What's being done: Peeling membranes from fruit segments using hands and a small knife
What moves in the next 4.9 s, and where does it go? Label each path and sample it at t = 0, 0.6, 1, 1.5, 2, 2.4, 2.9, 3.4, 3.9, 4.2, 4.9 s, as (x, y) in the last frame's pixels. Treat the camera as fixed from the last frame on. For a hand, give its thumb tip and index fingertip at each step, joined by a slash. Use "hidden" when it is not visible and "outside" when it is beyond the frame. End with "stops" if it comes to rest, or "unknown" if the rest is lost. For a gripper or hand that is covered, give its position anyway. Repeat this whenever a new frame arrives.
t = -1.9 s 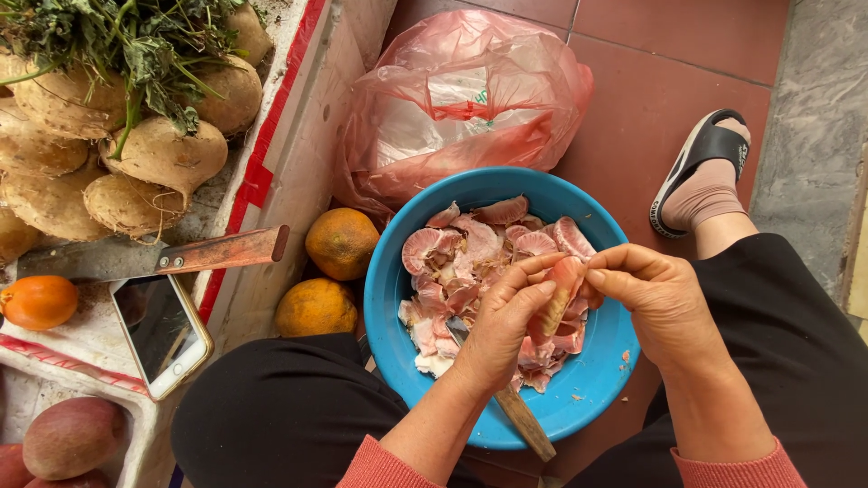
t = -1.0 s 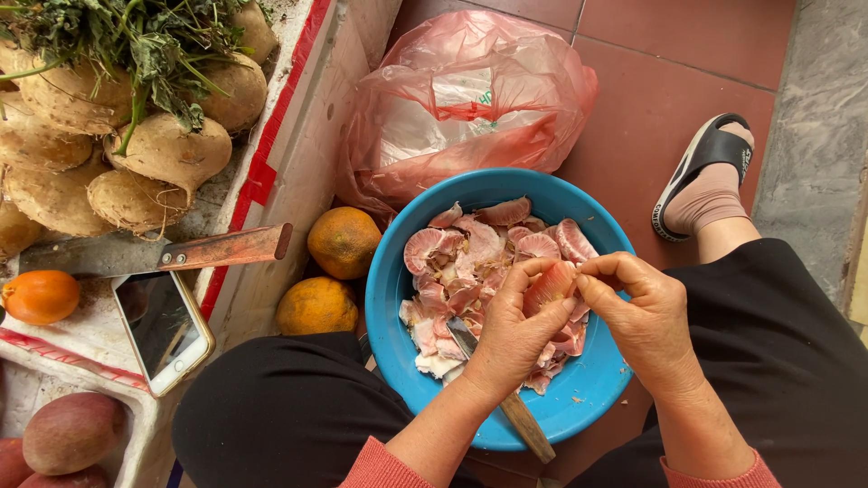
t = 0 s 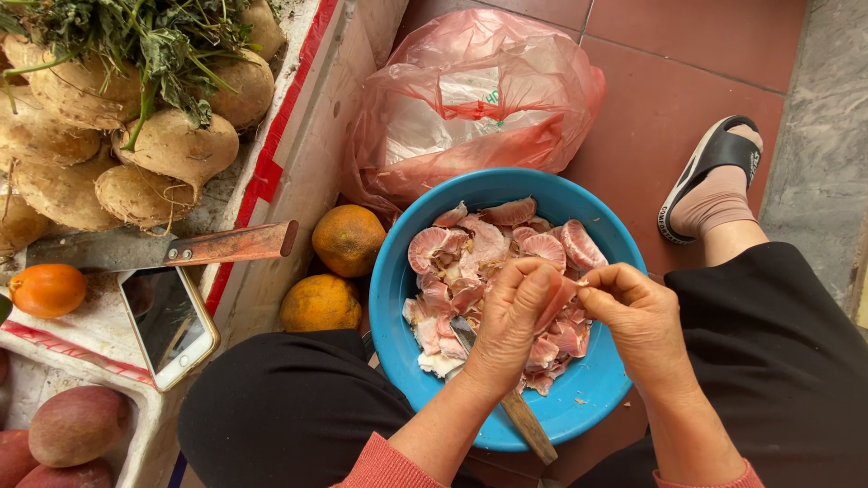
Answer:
pink pomelo segment: (555, 298) (520, 281) (546, 271) (549, 273) (544, 274) (551, 277) (548, 277) (530, 275) (538, 277) stops
left hand: (540, 266)/(551, 270) (510, 277)/(516, 246) (552, 282)/(528, 238) (561, 283)/(533, 233) (564, 293)/(532, 243) (569, 287)/(542, 252) (567, 291)/(536, 251) (567, 302)/(519, 258) (564, 307)/(522, 255) (566, 311)/(531, 257) (569, 313)/(531, 258)
right hand: (582, 293)/(582, 282) (539, 317)/(538, 314) (551, 311)/(554, 303) (553, 309)/(551, 299) (572, 307)/(568, 288) (575, 304)/(572, 298) (590, 304)/(583, 299) (576, 317)/(576, 313) stops

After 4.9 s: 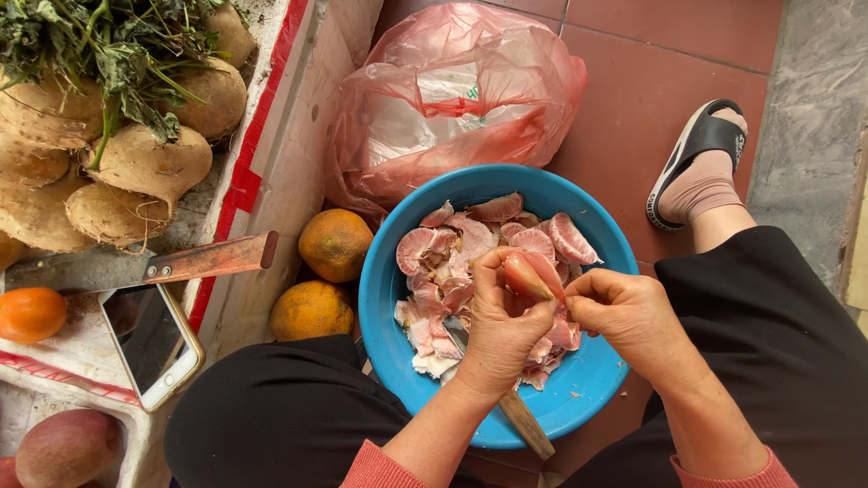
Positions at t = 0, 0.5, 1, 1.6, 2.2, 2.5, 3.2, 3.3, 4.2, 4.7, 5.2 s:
pink pomelo segment: (530, 277) (526, 277) (519, 287) (538, 288) (534, 304) (526, 302) (529, 301) (526, 301) (525, 278) (531, 290) (537, 297)
left hand: (557, 308)/(517, 254) (498, 259)/(523, 253) (485, 258)/(508, 251) (516, 269)/(528, 263) (519, 265)/(540, 267) (499, 260)/(526, 261) (508, 254)/(529, 260) (508, 256)/(532, 260) (518, 272)/(511, 240) (526, 269)/(519, 247) (531, 275)/(532, 254)
right hand: (570, 308)/(564, 308) (562, 322)/(555, 317) (557, 317)/(556, 316) (563, 302)/(560, 240) (577, 283)/(581, 280) (588, 281)/(589, 283) (588, 285)/(595, 281) (617, 264)/(617, 267) (537, 289)/(540, 274) (553, 288)/(553, 279) (560, 295)/(560, 289)

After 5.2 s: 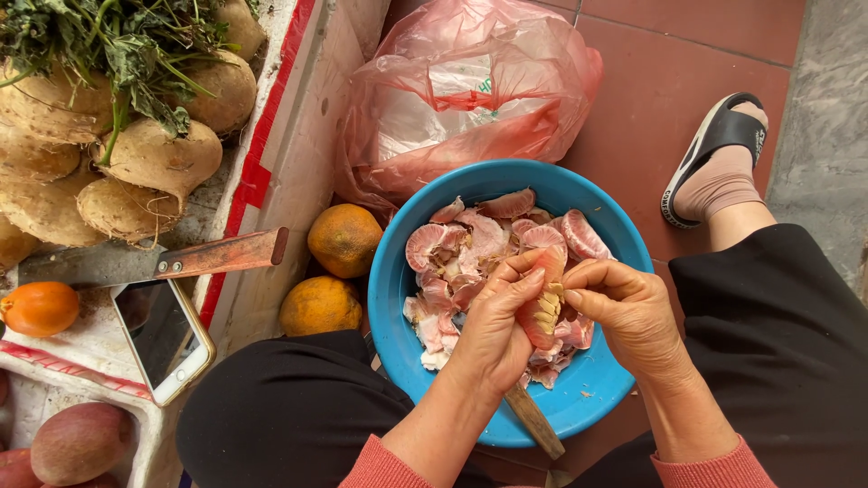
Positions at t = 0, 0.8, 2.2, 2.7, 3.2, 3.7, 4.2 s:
pink pomelo segment: (542, 296) (540, 289) (529, 274) (528, 275) (532, 275) (528, 268) (520, 269)
left hand: (537, 272)/(538, 251) (532, 271)/(528, 246) (529, 266)/(514, 241) (513, 256)/(507, 233) (521, 259)/(520, 233) (517, 252)/(511, 227) (507, 253)/(504, 227)
right hand: (566, 293)/(566, 287) (556, 290)/(562, 280) (540, 292)/(541, 285) (569, 297)/(571, 289) (553, 293)/(549, 294) (539, 302)/(541, 293) (560, 300)/(564, 287)

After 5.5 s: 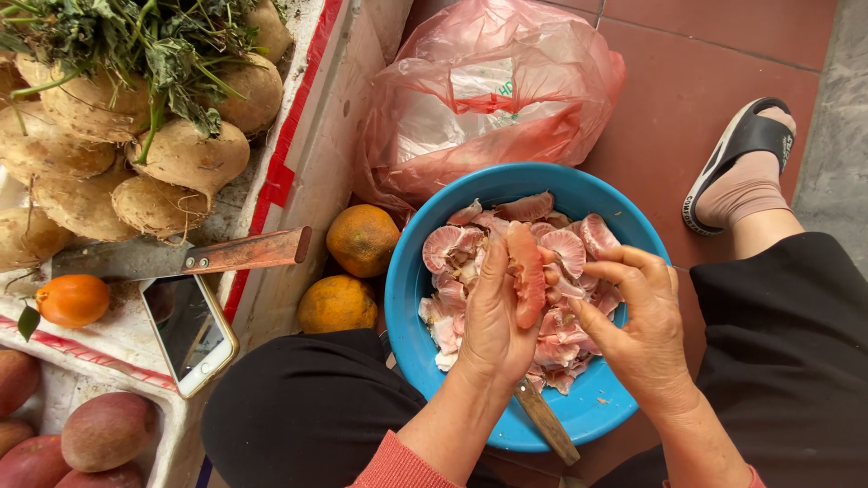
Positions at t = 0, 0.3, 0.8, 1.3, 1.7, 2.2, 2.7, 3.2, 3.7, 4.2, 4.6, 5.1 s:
pink pomelo segment: (526, 275) (531, 283) (527, 283) (501, 275) (503, 273) (507, 274) (510, 274) (517, 279) (523, 283) (546, 295) (519, 277) (523, 270)
small knife with pale wooden handle: (526, 392) (526, 392) (519, 386) (590, 388) (605, 404) (587, 380) (575, 385) (556, 367) (542, 347) (638, 311) (595, 385) (566, 350)
left hand: (497, 249)/(530, 242) (515, 254)/(537, 232) (501, 243)/(528, 222) (474, 237)/(492, 227) (475, 232)/(494, 242) (479, 237)/(501, 245) (475, 239)/(494, 254) (485, 248)/(499, 247) (505, 249)/(513, 244) (528, 253)/(534, 231) (491, 241)/(507, 218) (502, 251)/(520, 230)
right hand: (580, 308)/(588, 281) (555, 342)/(557, 305) (511, 402)/(522, 358) (585, 361)/(561, 326) (620, 367)/(587, 313) (588, 421)/(577, 344) (569, 410)/(573, 339) (542, 392)/(550, 318) (546, 373)/(539, 313) (655, 285)/(628, 242) (598, 418)/(601, 319) (553, 374)/(553, 297)

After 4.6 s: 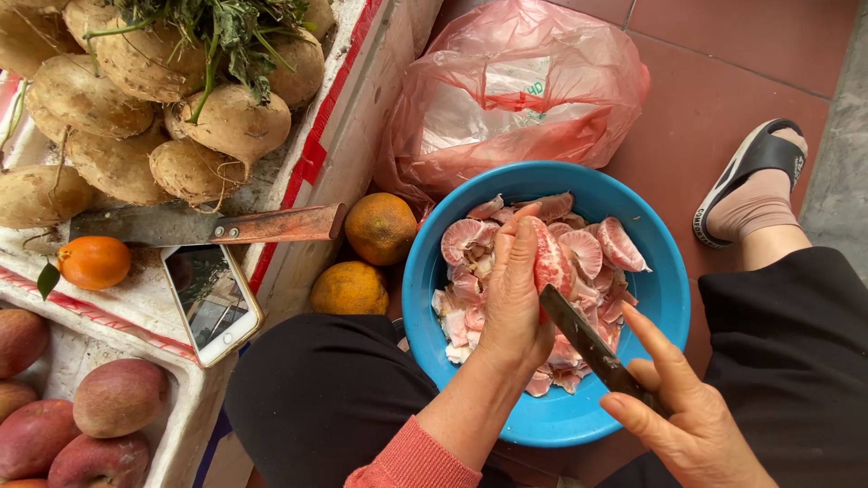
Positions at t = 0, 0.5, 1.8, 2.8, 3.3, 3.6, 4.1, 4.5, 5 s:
pink pomelo segment: (549, 266) (554, 259) (558, 263) (590, 302) (594, 303) (586, 302) (581, 303) (557, 292) (568, 289)
small knife with pale wooden handle: (617, 375) (595, 337) (611, 361) (651, 339) (670, 343) (642, 350) (635, 340) (719, 319) (645, 358)
left hand: (526, 228)/(540, 208) (538, 238)/(552, 220) (542, 241)/(555, 213) (587, 261)/(603, 235) (586, 260)/(601, 235) (579, 255)/(602, 235) (582, 257)/(601, 239) (549, 245)/(578, 225) (556, 247)/(574, 226)
right hand: (613, 410)/(621, 315) (575, 364)/(579, 288) (594, 386)/(614, 294) (653, 355)/(613, 295) (675, 348)/(635, 286) (631, 382)/(612, 283) (623, 373)/(604, 296) (716, 314)/(673, 257) (537, 381)/(544, 344)

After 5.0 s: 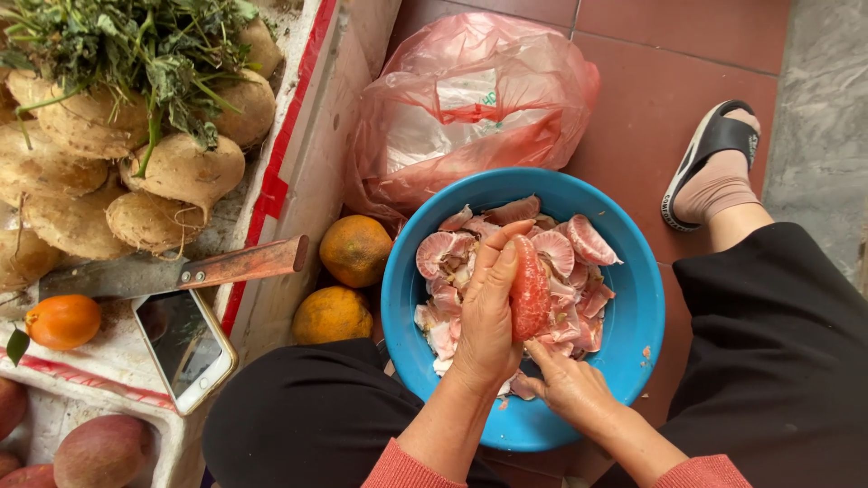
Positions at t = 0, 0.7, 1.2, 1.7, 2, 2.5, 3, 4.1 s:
pink pomelo segment: (528, 289) (574, 302) outside outside outside hidden hidden hidden
small knife with pale wooden handle: (611, 348) (568, 382) (568, 382) (568, 382) (568, 382) (568, 382) (568, 382) (607, 386)
left hand: (510, 250)/(528, 226) (561, 315)/(544, 233) (559, 303)/(541, 240) (558, 312)/(538, 248) (578, 310)/(556, 246) (544, 261)/(512, 214) (470, 244)/(470, 238) (471, 299)/(473, 298)
right hand: (526, 380)/(530, 342) (591, 333)/(585, 282) outside outside outside (855, 404)/outside (858, 382)/outside (590, 393)/(569, 354)

